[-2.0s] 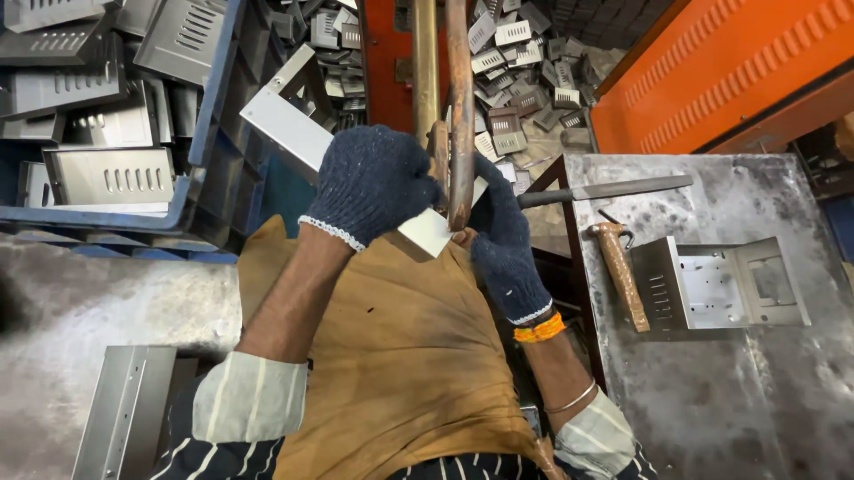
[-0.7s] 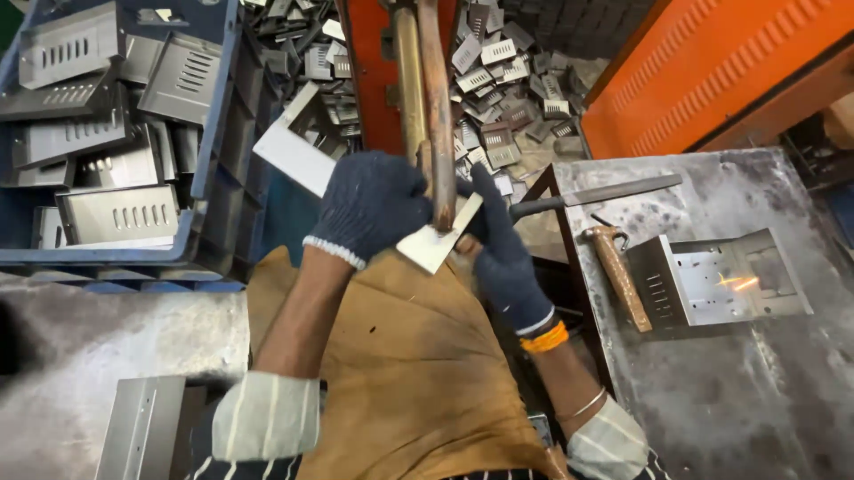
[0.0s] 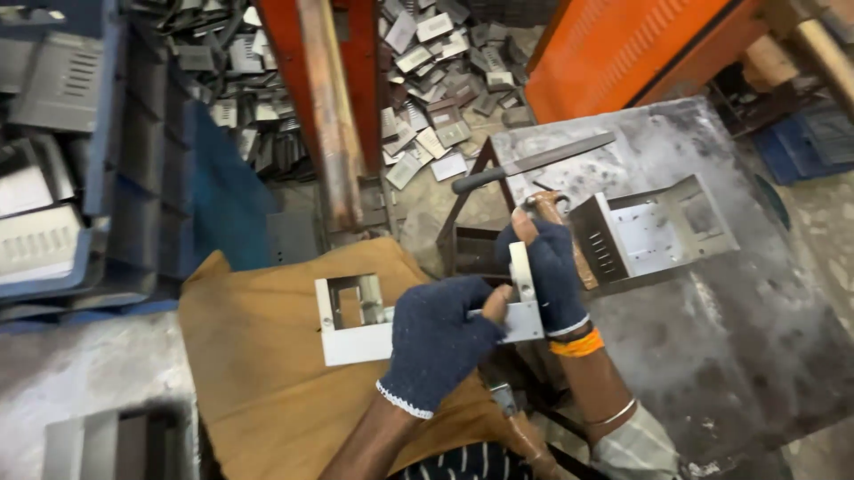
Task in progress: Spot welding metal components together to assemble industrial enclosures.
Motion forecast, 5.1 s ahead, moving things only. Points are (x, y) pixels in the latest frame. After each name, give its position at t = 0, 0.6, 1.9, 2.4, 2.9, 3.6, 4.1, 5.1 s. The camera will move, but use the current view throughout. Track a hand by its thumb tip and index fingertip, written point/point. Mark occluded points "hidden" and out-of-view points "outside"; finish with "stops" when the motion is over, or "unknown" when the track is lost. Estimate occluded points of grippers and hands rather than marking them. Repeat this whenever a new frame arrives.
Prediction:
grey sheet-metal enclosure: (427, 320) (681, 203) (602, 253) stops
bent perforated metal chassis: (87, 447) (87, 447) (87, 447) (87, 447) (87, 447) outside (198, 269) (272, 276)
small louvered metal panel: (64, 83) (64, 83) (64, 83) (64, 83) (64, 83) (64, 83) (64, 83) (49, 98)
left hand: (507, 293)/(494, 307) (568, 311)/(569, 288) (362, 289)/(369, 281) (395, 289)/(400, 283) (314, 317)/(318, 311) outside outside (39, 138)/outside
right hand: (523, 212)/(508, 254) (770, 211)/(744, 235) unknown

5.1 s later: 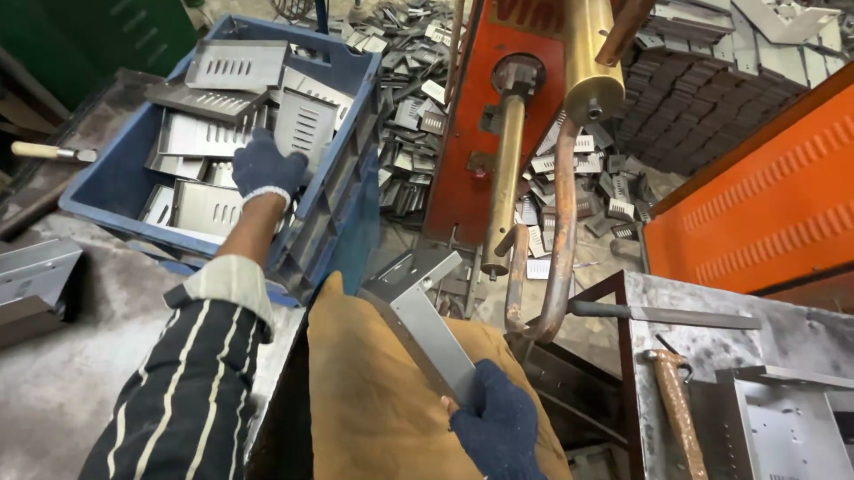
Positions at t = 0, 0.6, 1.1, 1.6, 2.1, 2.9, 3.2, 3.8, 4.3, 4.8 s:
bent perforated metal chassis: (424, 327) (410, 290) (411, 282) (736, 324) (568, 308) (577, 310) (579, 307) (584, 251) (595, 254) (576, 278)
small louvered metal panel: (304, 127) (233, 155) (253, 332) (379, 341) (442, 344) (485, 335) (486, 337) (485, 265) (491, 265) (511, 357)
left hand: (302, 157)/(272, 140) (249, 196)/(233, 177) (180, 359)/(264, 281) (366, 320)/(407, 295) (417, 320)/(461, 343) (457, 301)/(481, 301) (486, 343)/(468, 300) (519, 318)/(470, 235) (522, 320)/(486, 238) (449, 288)/(458, 274)
right hand: (445, 403)/(474, 383) (412, 361)/(446, 360) (408, 384)/(441, 343) (767, 389)/(749, 323) (585, 355)/(579, 330) (568, 367)/(579, 332) (578, 363)/(585, 326) (572, 305)/(576, 279) (574, 308)/(582, 280) (619, 331)/(611, 287)

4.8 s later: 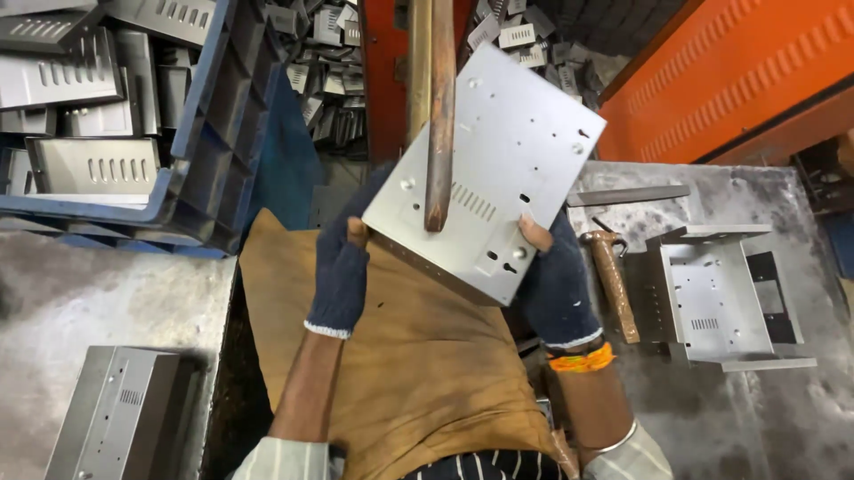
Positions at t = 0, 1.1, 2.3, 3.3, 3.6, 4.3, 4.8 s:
bent perforated metal chassis: (487, 173) (507, 155) (473, 126) (450, 122) (470, 195) (498, 214) (525, 194)
small louvered metal panel: (430, 269) (476, 268) (477, 241) (411, 234) (403, 229) (408, 195) (421, 199)
left hand: (356, 209)/(371, 193) (405, 233)/(424, 211) (422, 242)/(393, 185) (361, 211)/(350, 181) (422, 224)/(377, 196) (424, 202)/(400, 149) (435, 227)/(413, 139)
right hand: (527, 221)/(522, 177) (529, 193)/(543, 153) (519, 147)/(512, 120) (503, 160)/(501, 125) (514, 204)/(515, 182) (462, 162)/(475, 191) (464, 174)/(488, 198)

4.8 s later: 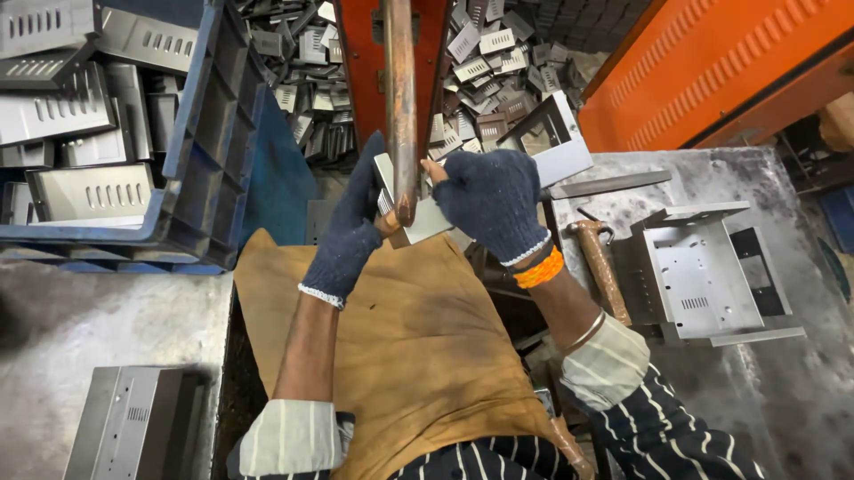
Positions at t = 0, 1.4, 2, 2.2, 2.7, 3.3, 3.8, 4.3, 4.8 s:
bent perforated metal chassis: (487, 180) (466, 226) (319, 215) (308, 179) (306, 162) (327, 165) (401, 306) (797, 256) (667, 254)
small louvered metal panel: (387, 193) (372, 249) (426, 234) (425, 207) (428, 194) (428, 191) (493, 296) (679, 265) (666, 265)
left hand: (401, 219)/(377, 136) (298, 244)/(339, 206) (387, 207)/(368, 218) (385, 197)/(355, 197) (381, 190)/(365, 185) (391, 177)/(375, 172) (466, 284)/(457, 304) (644, 338)/(647, 325) (334, 296)/(330, 273)
right hand: (426, 166)/(453, 187) (424, 217)/(445, 232) (430, 250)/(436, 188) (409, 240)/(431, 158) (407, 232)/(425, 158) (439, 198)/(432, 155) (508, 246)/(489, 257) (704, 251)/(736, 251) (516, 266)/(523, 242)

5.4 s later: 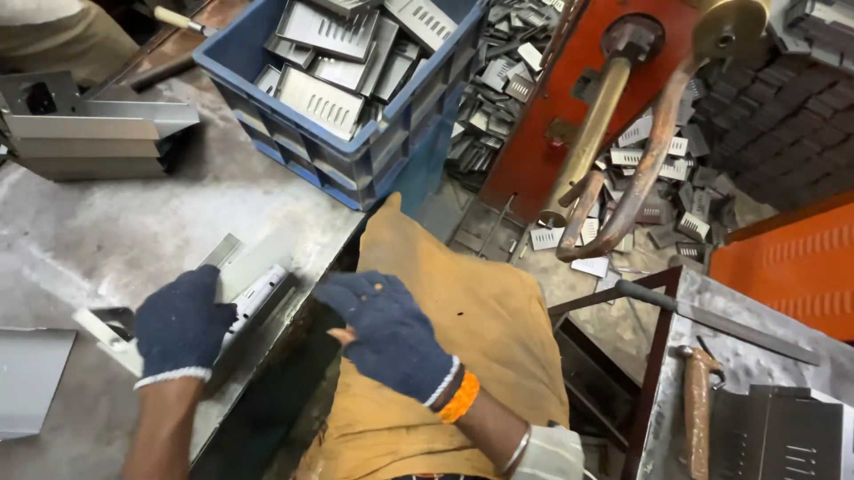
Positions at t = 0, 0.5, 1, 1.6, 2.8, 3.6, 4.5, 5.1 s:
bent perforated metal chassis: (200, 313) (428, 208) (487, 239) (474, 244) (468, 227) (474, 227) outside (671, 258)
small louvered metal panel: (318, 104) (318, 104) (338, 109) (340, 115) (343, 122) (350, 57) (461, 244) (461, 266)
left hand: (235, 305)/(219, 289) (312, 143)/(315, 126) (357, 144)/(333, 135) (365, 144)/(358, 126) (356, 136)/(356, 122) (329, 8)/(319, 2) (447, 218)/(453, 216) (457, 261)/(478, 255)
right hand: (336, 339)/(322, 298) (436, 295)/(474, 277) (493, 320)/(524, 307) (483, 320)/(515, 320) (479, 313)/(516, 321) (486, 311)/(519, 303) (636, 447)/(644, 404) (631, 320)/(636, 297)

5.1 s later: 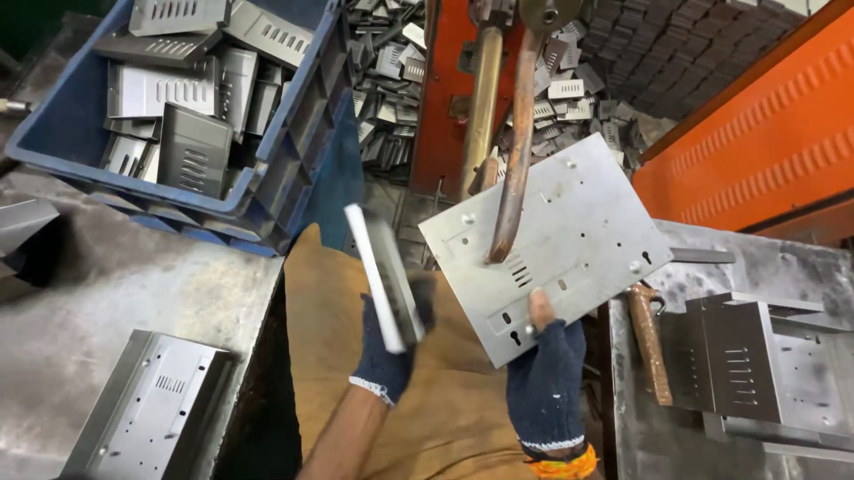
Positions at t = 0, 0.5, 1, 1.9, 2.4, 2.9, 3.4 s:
bent perforated metal chassis: (544, 247) (549, 251) (544, 243) (566, 175) (571, 180) (563, 220) (583, 207)
small louvered metal panel: (384, 277) (443, 299) (453, 272) (462, 192) (467, 199) (498, 287) (534, 298)
left hand: (373, 279)/(395, 264) (408, 275)/(447, 294) (438, 262)/(446, 248) (496, 230)/(448, 165) (493, 236)/(453, 169) (453, 220)/(470, 193) (483, 245)/(503, 223)
right hand: (544, 299)/(546, 268) (528, 319)/(544, 282) (531, 308)/(541, 270) (543, 235)/(525, 228) (545, 237)/(539, 230) (597, 266)/(581, 231) (612, 250)/(597, 217)

